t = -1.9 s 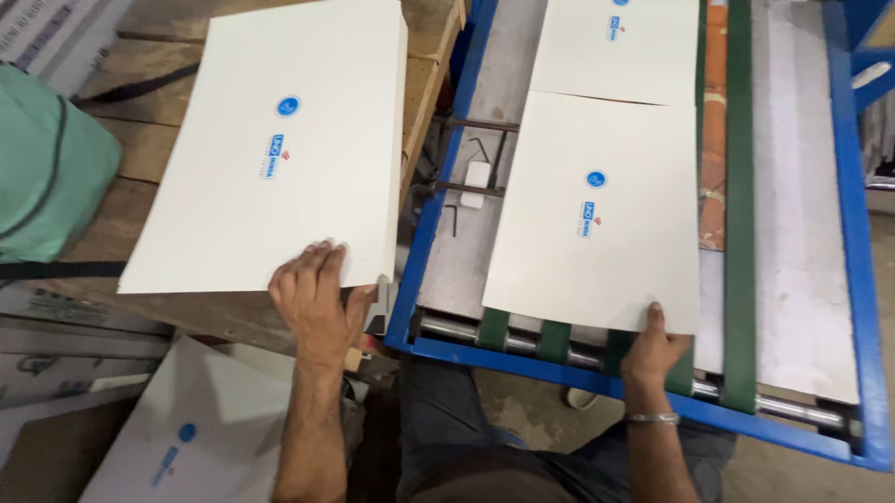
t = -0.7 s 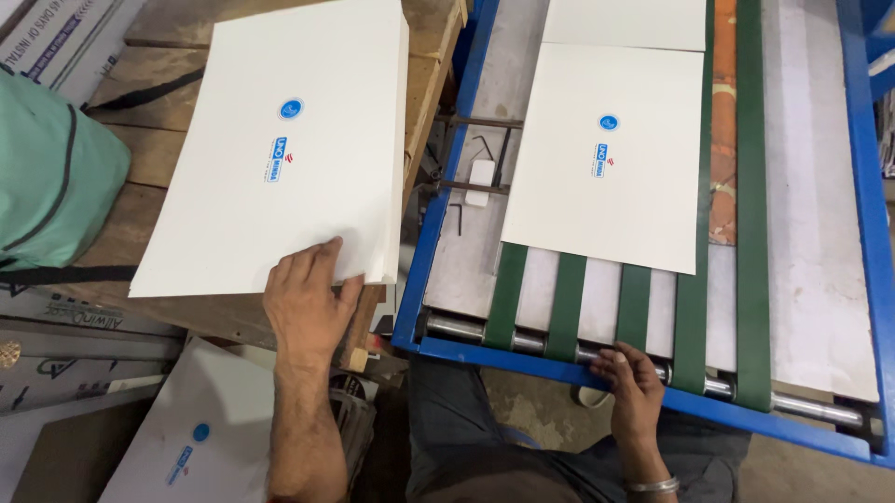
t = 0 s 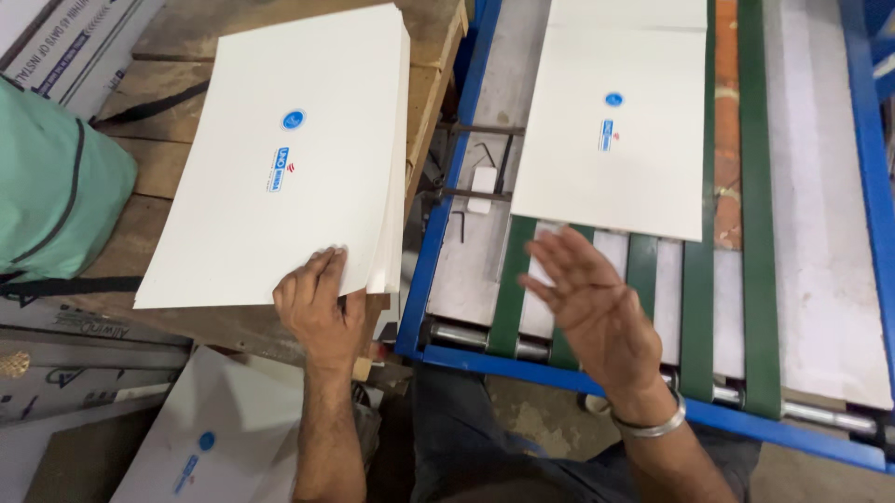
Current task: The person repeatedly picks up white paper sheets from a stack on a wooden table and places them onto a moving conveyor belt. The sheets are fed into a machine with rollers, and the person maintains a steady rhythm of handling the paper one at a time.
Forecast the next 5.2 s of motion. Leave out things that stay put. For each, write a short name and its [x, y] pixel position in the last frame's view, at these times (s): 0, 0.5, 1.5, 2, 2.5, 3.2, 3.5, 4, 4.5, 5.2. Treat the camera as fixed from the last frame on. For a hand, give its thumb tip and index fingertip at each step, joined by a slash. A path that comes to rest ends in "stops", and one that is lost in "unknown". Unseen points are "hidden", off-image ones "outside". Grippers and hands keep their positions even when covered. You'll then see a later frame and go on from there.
white paper sheet with blue logos: [284, 159] [274, 162] [391, 196] [601, 180] [632, 213] [619, 179] [624, 169] [603, 55] stops
left hand: [358, 271]/[342, 252] [353, 278]/[336, 254] [519, 359]/[508, 316] [671, 350]/[601, 286] [582, 384]/[573, 349] [376, 284]/[367, 255] [372, 290]/[366, 265] [339, 270]/[335, 246] [358, 279]/[346, 254] [359, 280]/[346, 253]
right hand: [625, 291]/[564, 235] [766, 281]/[662, 214] [517, 305]/[503, 298] [690, 304]/[699, 290] [701, 334]/[709, 321] [686, 280]/[698, 285] [675, 271]/[672, 264] [646, 328]/[637, 318] [610, 343]/[597, 335] [607, 335]/[595, 326]

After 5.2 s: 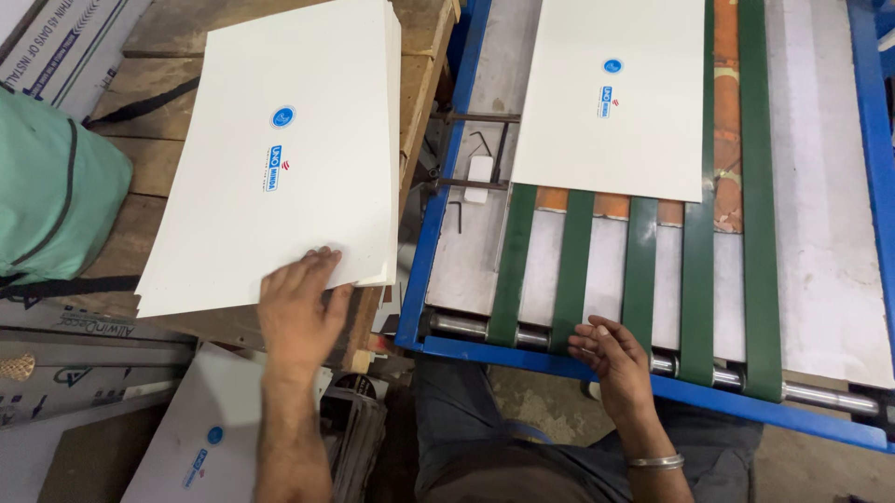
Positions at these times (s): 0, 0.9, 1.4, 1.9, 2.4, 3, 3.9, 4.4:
white paper sheet with blue logos: [278, 159] [385, 192] [609, 185] [589, 228] [595, 199] [620, 34] stops
left hand: [348, 279]/[335, 253] [510, 360]/[492, 304] [359, 290]/[334, 256] [350, 273]/[338, 248] stops
right hand: [602, 328]/[590, 319] [509, 299]/[496, 277] [687, 286]/[702, 274] [662, 340]/[670, 331] [668, 294]/[677, 287] [632, 323]/[620, 315] [609, 349]/[601, 340] [612, 349]/[602, 340]

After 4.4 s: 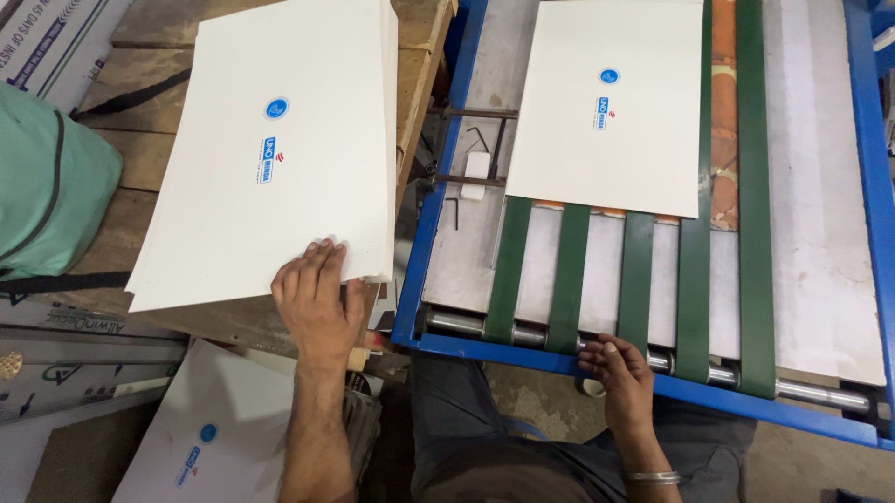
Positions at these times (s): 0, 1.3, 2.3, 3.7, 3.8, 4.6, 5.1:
white paper sheet with blue logos: [270, 152] [459, 185] [603, 230] [603, 67] stops
white paper sheet with blue logos: hidden [261, 141] [272, 146] [278, 148] stops
left hand: [356, 271]/[341, 248] [489, 386]/[470, 330] [340, 266]/[332, 251] [358, 277]/[342, 255] [356, 276]/[342, 255] [357, 284]/[339, 257] [328, 271]/[328, 249]
right hand: [610, 345]/[601, 336] [566, 284]/[568, 269] [661, 340]/[666, 334] [619, 311]/[601, 305] stops

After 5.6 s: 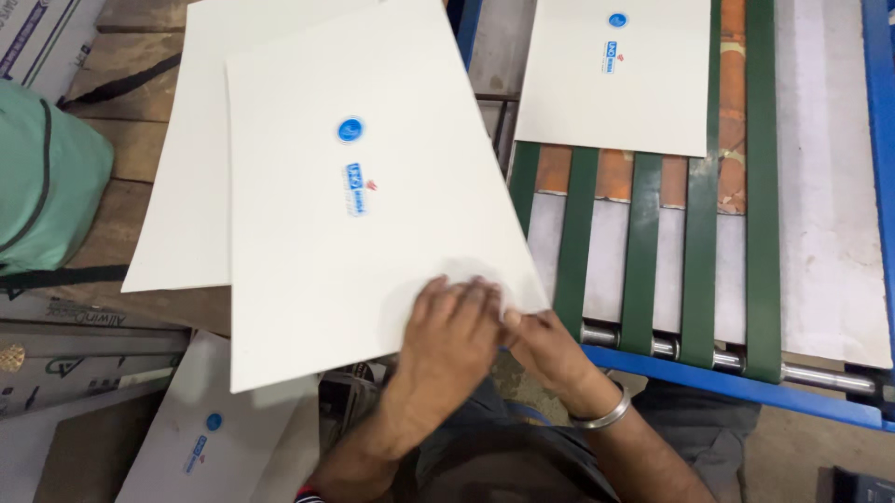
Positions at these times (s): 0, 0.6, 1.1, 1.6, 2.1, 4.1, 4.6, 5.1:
white paper sheet with blue logos: [364, 182] [584, 162] [610, 218] [603, 201] [601, 175] outside stops
white paper sheet with blue logos: [193, 154] [193, 154] [193, 154] [193, 154] [264, 146] [319, 118] [319, 118] [246, 150]
left hand: [503, 326]/[494, 291] [400, 294]/[371, 250] [361, 267]/[351, 237] [349, 270]/[347, 245] [348, 287]/[342, 255] unknown
right hand: [504, 307]/[486, 280] [674, 277]/[684, 261] [683, 336]/[689, 327] [681, 311]/[699, 308] [664, 292]/[653, 287] outside outside [888, 427]/outside

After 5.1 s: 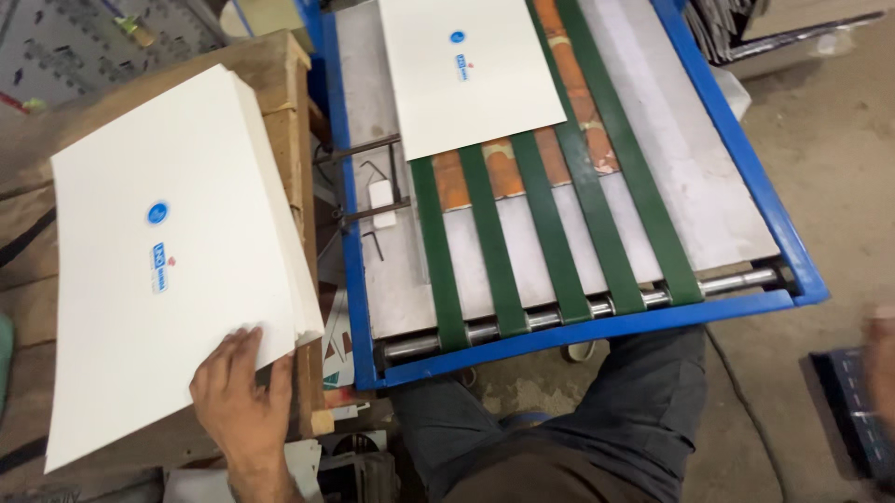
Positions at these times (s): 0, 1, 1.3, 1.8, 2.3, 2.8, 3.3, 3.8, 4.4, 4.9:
white paper sheet with blue logos: [165, 258] [349, 218] [488, 162] [479, 174] [467, 139] [381, 83] stops
white paper sheet with blue logos: hidden [163, 242] [163, 242] [163, 242] [177, 236] [181, 240] [178, 241] [261, 239] [483, 181] [483, 196]
left hand: [286, 351]/[255, 330] [441, 385]/[412, 339] [313, 340]/[273, 306] [301, 341]/[279, 316] [289, 343]/[280, 318] [300, 356]/[281, 320] [266, 351]/[257, 318] [449, 358]/[412, 310] [306, 333]/[267, 307] [297, 339]/[272, 317]
right hand: [799, 305]/[864, 270] [516, 260]/[510, 252] [606, 231]/[615, 230] [606, 249]/[613, 237] [588, 210]/[590, 206] [562, 291]/[554, 286] [531, 306]/[519, 300] [443, 306]/[429, 294] [609, 237]/[616, 227] [616, 263]/[628, 254]

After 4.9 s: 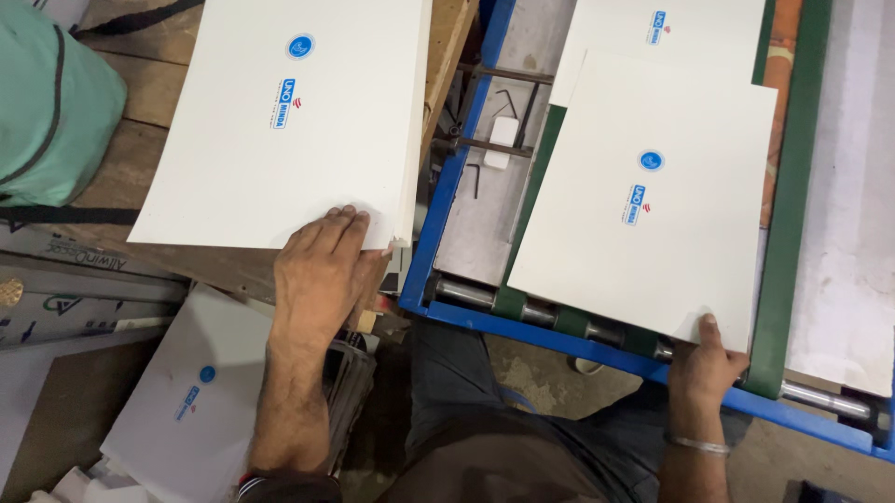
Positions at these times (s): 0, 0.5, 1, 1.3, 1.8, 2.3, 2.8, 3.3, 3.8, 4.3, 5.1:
white paper sheet with blue logos: [645, 198] [627, 234] [633, 204] [643, 190] [663, 139] stops
white paper sheet with blue logos: [288, 98] [292, 103] [291, 101] [298, 107] [296, 101] [299, 99] [307, 105] [411, 155] [621, 207] [658, 234] [646, 243]
left hand: [375, 251]/[361, 219] [366, 242]/[359, 224] [372, 257]/[362, 225] [370, 256]/[363, 231] [350, 243]/[338, 213] [360, 242]/[351, 217] [373, 244]/[367, 218] [543, 357]/[534, 323] [503, 369]/[499, 340] [503, 354]/[498, 340] [502, 361]/[492, 349]
right hand: [709, 318]/[725, 314] [687, 362]/[689, 354] [688, 322]/[694, 325] [690, 304]/[693, 299] [667, 328]/[651, 317] [644, 332]/[629, 321] [635, 328]/[621, 317] [540, 296]/[522, 281] [700, 332]/[708, 315] [725, 360]/[733, 344] [704, 367]/[711, 353]

